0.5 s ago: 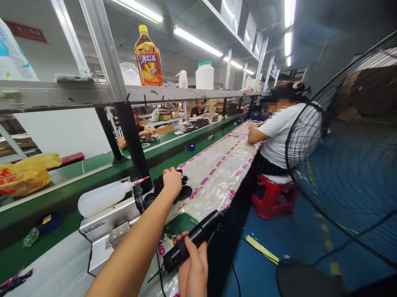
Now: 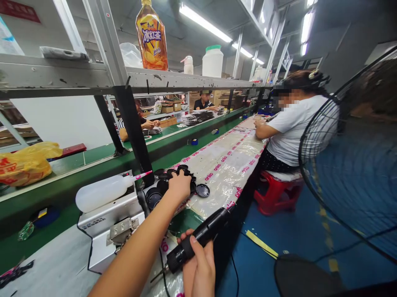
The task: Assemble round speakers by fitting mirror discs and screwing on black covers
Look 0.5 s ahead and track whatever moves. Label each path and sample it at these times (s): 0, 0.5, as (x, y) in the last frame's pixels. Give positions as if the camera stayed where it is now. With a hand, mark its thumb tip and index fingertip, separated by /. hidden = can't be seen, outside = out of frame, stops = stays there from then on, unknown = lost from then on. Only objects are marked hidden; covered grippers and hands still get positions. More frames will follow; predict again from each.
left hand: (191, 187)/(189, 179) (173, 167)/(168, 164)
right hand: (195, 235)/(200, 227) (192, 235)/(193, 232)

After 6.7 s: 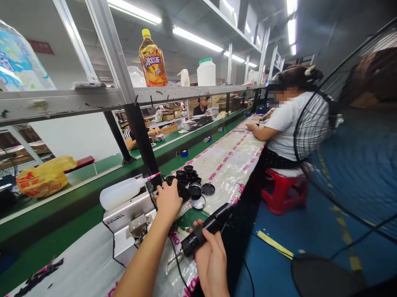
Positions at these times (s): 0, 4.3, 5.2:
bunch of round black covers: hidden (198, 202) (186, 202)
left hand: (179, 197)/(174, 182) (203, 213)/(212, 204) (191, 209)/(193, 191)

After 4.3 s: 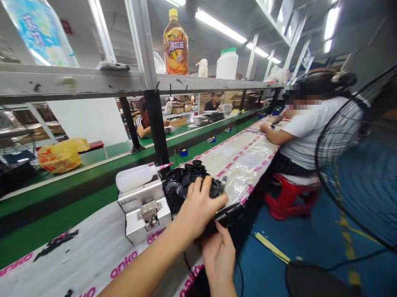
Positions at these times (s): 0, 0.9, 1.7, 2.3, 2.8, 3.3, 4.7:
black electric screwdriver: hidden (215, 219) (229, 211) (165, 238) (88, 271) (111, 256) (124, 259)
white plastic glue bottle: (136, 177) (136, 177) (136, 177) (136, 177) (136, 177) (136, 177) (135, 261)
bunch of round black covers: (210, 196) (194, 195) hidden hidden hidden hidden hidden
left hand: (214, 207)/(225, 199) (199, 202)/(201, 185) (199, 232)/(205, 224) (157, 284)/(173, 259) outside outside outside/(85, 294)

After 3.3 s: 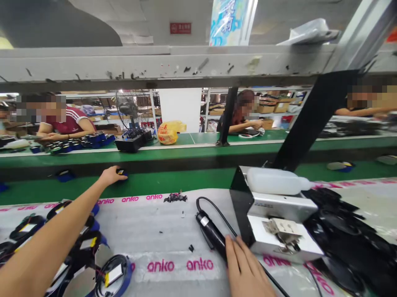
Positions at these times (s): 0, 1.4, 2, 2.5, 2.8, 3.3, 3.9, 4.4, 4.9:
black electric screwdriver: (216, 238) (231, 251) stops
white plastic glue bottle: (276, 181) outside (305, 295) (311, 294) (291, 236) (272, 180) (278, 181) stops
round blue speaker housing with battery: (121, 174) (203, 285) (204, 283) (205, 286) (205, 287) (209, 292) (210, 292) (210, 291) (197, 277)
round mirror disc: hidden (188, 292) (188, 290) (187, 291) (186, 287) (186, 286) hidden hidden outside
left hand: (135, 171)/(132, 170) outside/(212, 263) outside/(214, 265) outside/(213, 264) outside/(205, 258) (194, 248)/(199, 250) (168, 204)/(167, 199) (173, 211)/(170, 216) (193, 262)/(190, 256)
right hand: (240, 267)/(224, 239) outside/(295, 240) (306, 296)/(282, 255) outside/(288, 253) unknown

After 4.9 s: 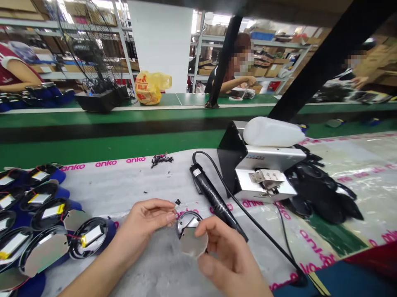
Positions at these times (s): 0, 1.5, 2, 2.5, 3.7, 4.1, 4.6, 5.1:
round blue speaker housing with battery: (189, 226) (189, 226) (189, 226) (189, 226) (191, 238) (186, 235) (189, 236) (190, 235)
round mirror disc: (194, 242) (174, 240) (173, 241) (183, 224) (203, 249) (196, 237) (191, 233) (191, 234)
left hand: (179, 214)/(175, 210) (173, 209)/(171, 222) (177, 217)/(170, 227) (181, 220)/(182, 214) (199, 228)/(198, 218) (197, 231)/(199, 221) (189, 231)/(197, 213) (191, 223)/(197, 215)
right hand: (197, 247)/(193, 236) (174, 232)/(175, 227) (173, 232)/(173, 225) (182, 230)/(181, 211) (204, 259)/(197, 233) (200, 248)/(190, 230) (198, 246)/(185, 236) (200, 244)/(189, 230)

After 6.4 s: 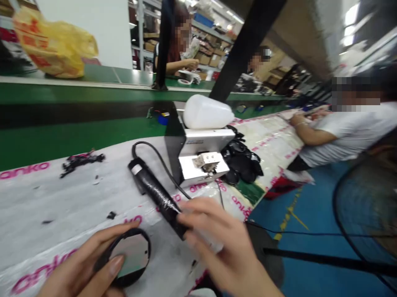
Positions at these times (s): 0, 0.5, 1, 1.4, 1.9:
round mirror disc: hidden hidden (130, 266) (130, 266) (122, 263)
round black cover: hidden (254, 179) (165, 251) (156, 258) (124, 275)
right hand: (192, 225)/(182, 217) (242, 189)/(242, 191) (165, 268)/(150, 243) (156, 278)/(143, 252) (136, 290)/(107, 261)

